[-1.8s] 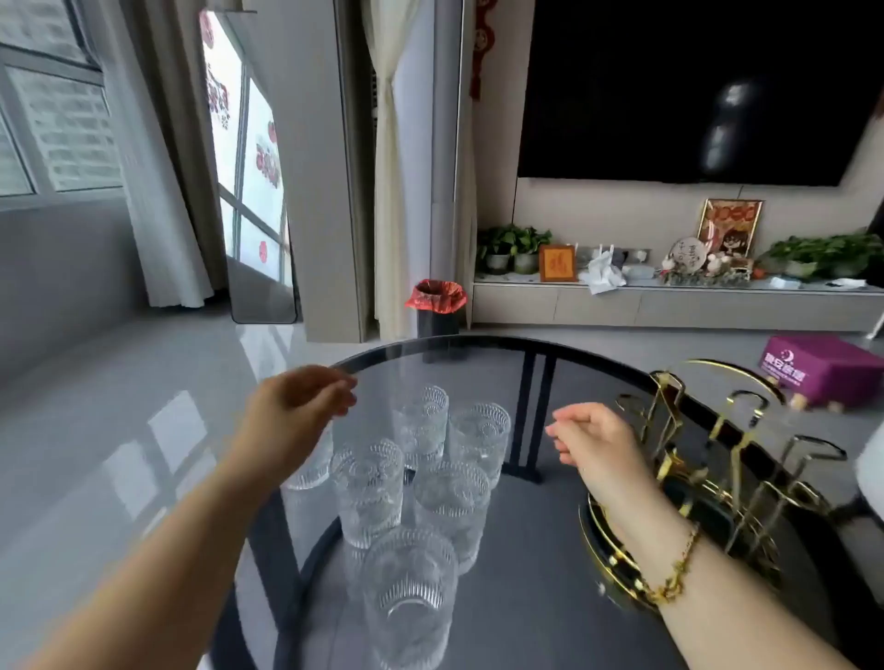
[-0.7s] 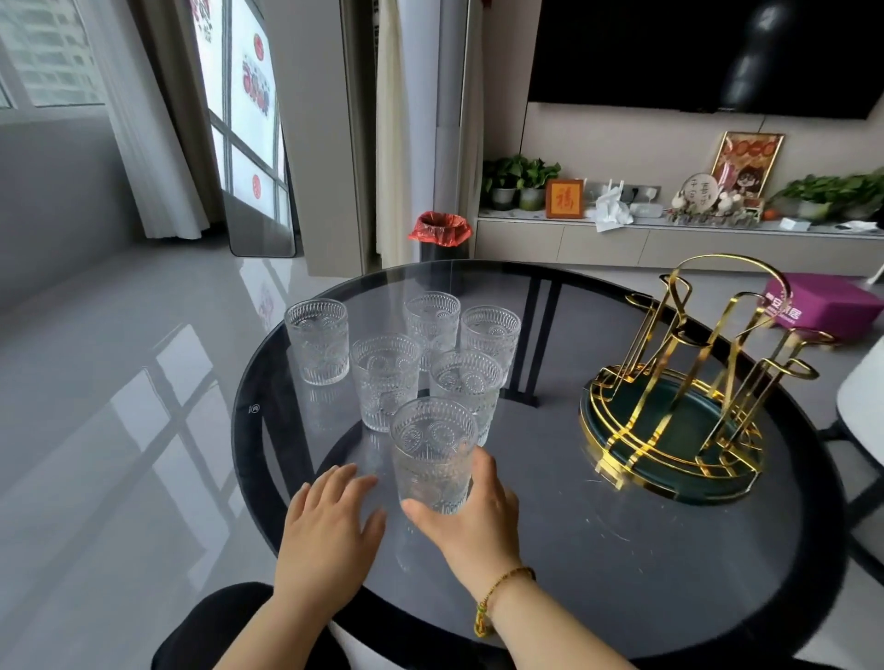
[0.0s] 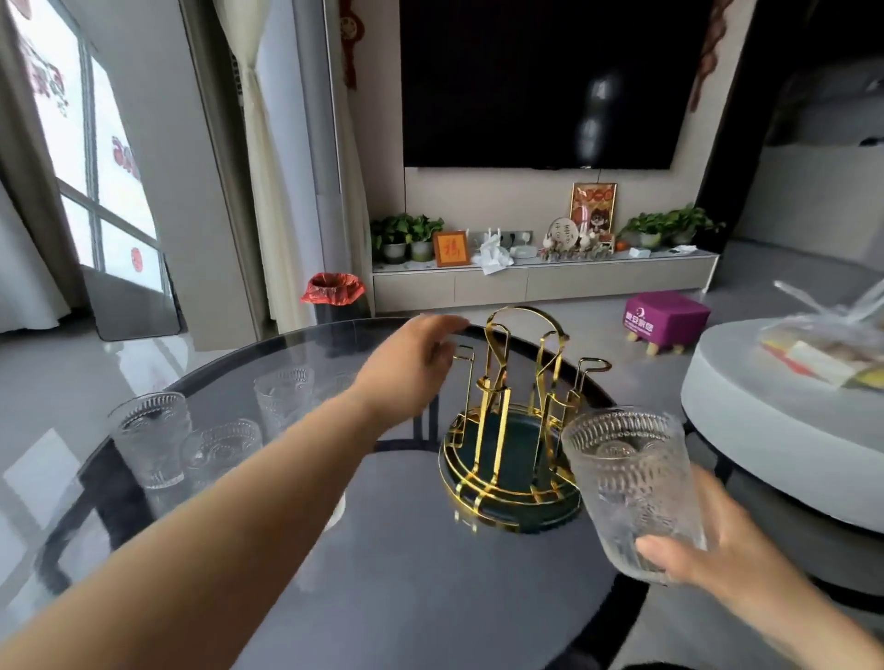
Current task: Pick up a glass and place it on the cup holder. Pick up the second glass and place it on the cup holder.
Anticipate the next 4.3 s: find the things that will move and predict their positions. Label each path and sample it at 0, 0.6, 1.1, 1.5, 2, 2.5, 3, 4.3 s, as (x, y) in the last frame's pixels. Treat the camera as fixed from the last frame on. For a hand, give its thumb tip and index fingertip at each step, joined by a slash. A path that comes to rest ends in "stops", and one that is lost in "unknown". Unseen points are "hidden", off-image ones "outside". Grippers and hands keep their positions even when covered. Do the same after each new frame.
clear embossed drinking glass: (635, 490) (675, 309) (553, 282) (515, 307) (505, 361) (503, 358) (494, 354) (494, 354)
gold cup holder with green base: (518, 428) (515, 428) (487, 433) (486, 436) (487, 421) stops
left hand: (449, 337)/(466, 309) (522, 304)/(529, 310) (497, 309)/(519, 285) (526, 357)/(501, 287) (524, 321)/(495, 285) (526, 320)/(492, 283) (363, 496)/(356, 481) (268, 600)/(265, 573)
right hand: (633, 557)/(626, 472) (667, 310)/(696, 278) (548, 277)/(564, 232) (500, 305)/(507, 254) (483, 351)/(475, 308) (483, 349)/(479, 296) (459, 306)/(452, 291) (292, 511)/(336, 451)

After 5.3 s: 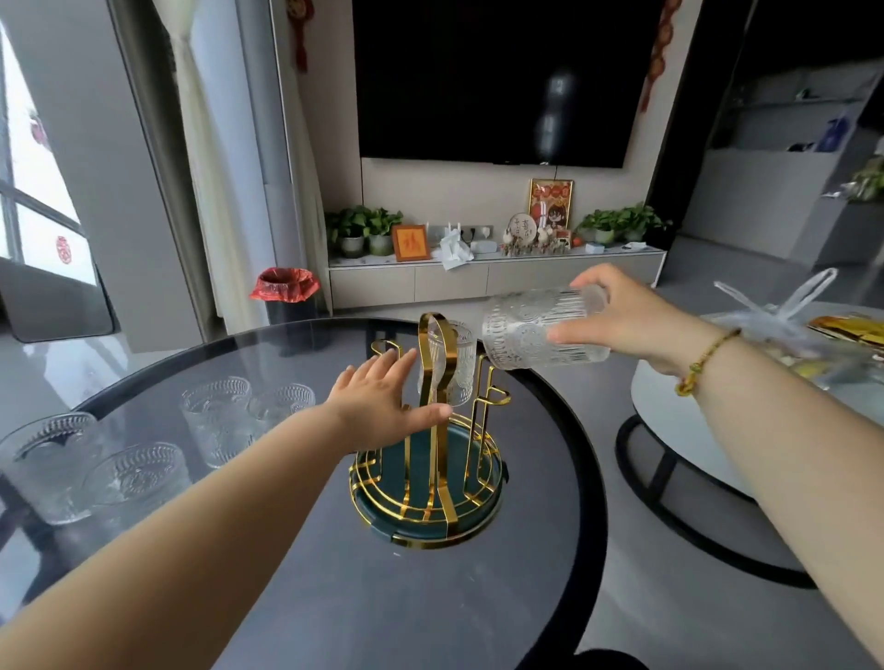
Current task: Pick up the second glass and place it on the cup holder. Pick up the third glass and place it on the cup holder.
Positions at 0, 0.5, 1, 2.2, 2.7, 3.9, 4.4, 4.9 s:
clear embossed drinking glass: (543, 329) (516, 346) (488, 389) (490, 380) stops
clear embossed drinking glass: (135, 490) (135, 490) (135, 490) (135, 490) (135, 490) (214, 492) (501, 421) (530, 375)
left hand: (447, 406)/(416, 342) (447, 402)/(424, 360) (446, 404)/(424, 359) (349, 464)/(349, 441) (121, 643)/(100, 591) (125, 628)/(109, 582) (370, 433)/(362, 365) (396, 384)/(399, 359)
right hand: (538, 333)/(563, 287) (497, 334)/(507, 283) (466, 385)/(480, 334) (387, 381)/(381, 375) (177, 568)/(225, 483) (203, 568)/(243, 459) (497, 463)/(506, 354) (518, 380)/(532, 303)

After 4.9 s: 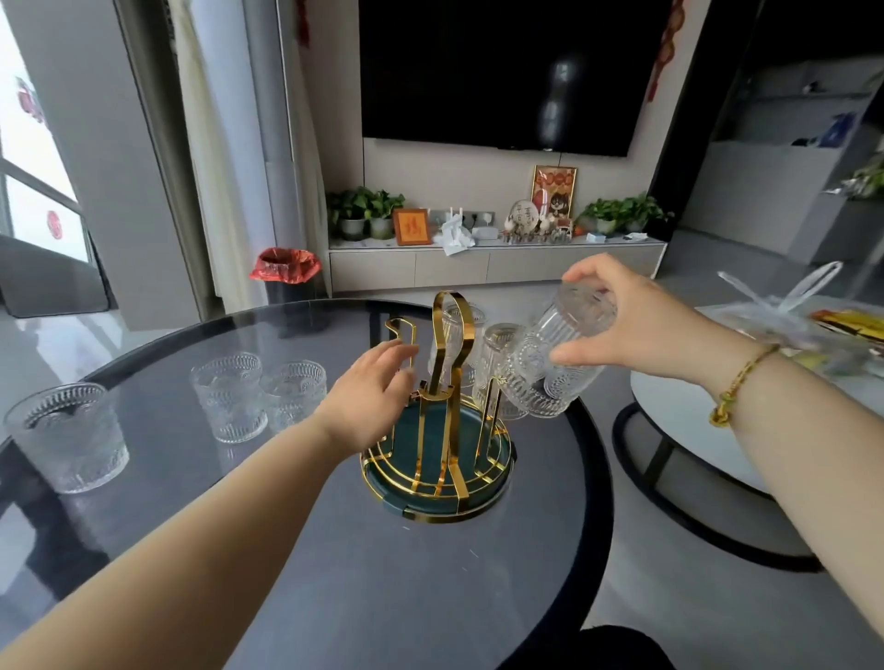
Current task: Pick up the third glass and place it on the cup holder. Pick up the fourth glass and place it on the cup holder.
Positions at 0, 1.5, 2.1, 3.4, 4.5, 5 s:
clear embossed drinking glass: (555, 352) (504, 415) stops
clear embossed drinking glass: (294, 394) (294, 394) (294, 394) (305, 369) (384, 325) (390, 357)
left hand: (414, 361)/(416, 337) (445, 379)/(423, 340) (231, 539)/(214, 493) (231, 537)/(217, 498) (381, 504)/(386, 453) (381, 498)/(387, 451)
right hand: (541, 358)/(557, 281) (479, 396)/(479, 334) (284, 518)/(291, 461) (304, 404)/(350, 337) (370, 330)/(381, 273) (382, 358)/(382, 305)

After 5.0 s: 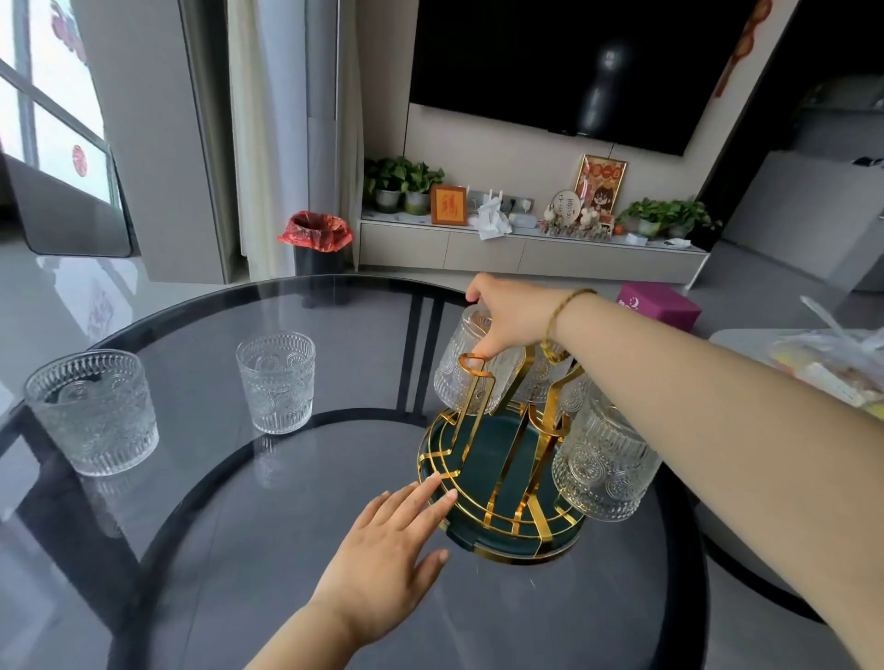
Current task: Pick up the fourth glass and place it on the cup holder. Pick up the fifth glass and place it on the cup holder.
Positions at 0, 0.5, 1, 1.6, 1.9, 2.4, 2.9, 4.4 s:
clear embossed drinking glass: (278, 383) (278, 383) (278, 383) (278, 383) (278, 377) (301, 353) (515, 346) (463, 414)
left hand: (454, 530)/(461, 472) (451, 537)/(459, 476) (320, 613)/(323, 553) (236, 587)/(229, 548) (236, 582)/(226, 553) (261, 547)/(263, 506) (474, 575)/(479, 496) (467, 571)/(468, 506)
right hand: (464, 361)/(464, 297) (464, 352)/(461, 292) (394, 299)/(380, 280) (255, 425)/(331, 368) (250, 413)/(299, 379) (294, 384)/(354, 288) (502, 333)/(521, 239) (439, 405)/(449, 319)

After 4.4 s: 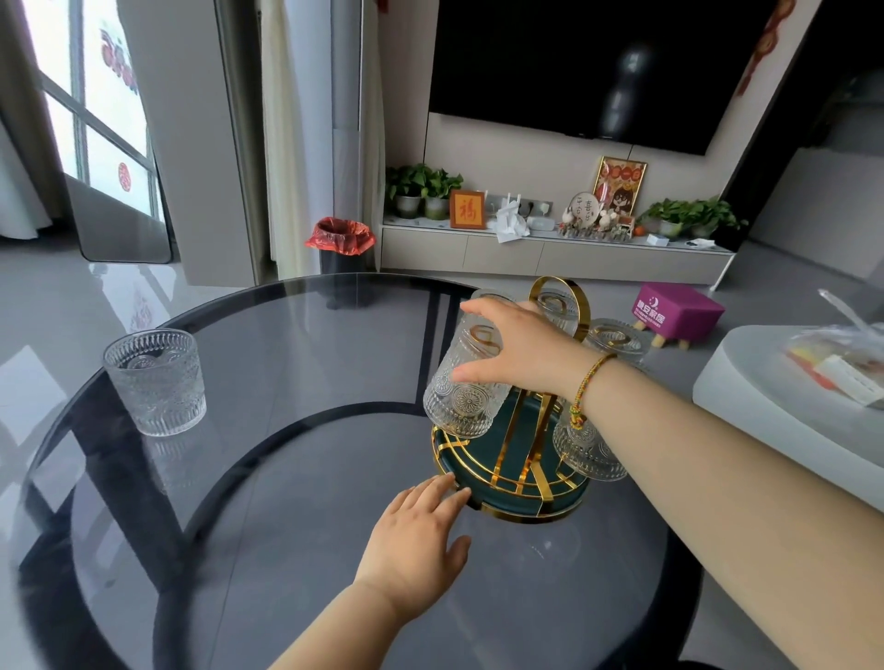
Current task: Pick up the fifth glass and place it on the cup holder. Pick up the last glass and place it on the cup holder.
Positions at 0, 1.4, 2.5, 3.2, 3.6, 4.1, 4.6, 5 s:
clear embossed drinking glass: (156, 381) (160, 380) (531, 310) (577, 365) (542, 401) (529, 421) (530, 430) (530, 430)
left hand: (473, 523)/(474, 468) (221, 567)/(218, 526) (361, 499)/(358, 468) (432, 497)/(460, 460) stops
right hand: (446, 369)/(456, 297) (142, 419)/(194, 372) (538, 346)/(508, 246) (571, 384)/(560, 286) (530, 419)/(516, 324) (515, 434)/(516, 311) (463, 366)/(497, 306) (456, 361)/(480, 293)

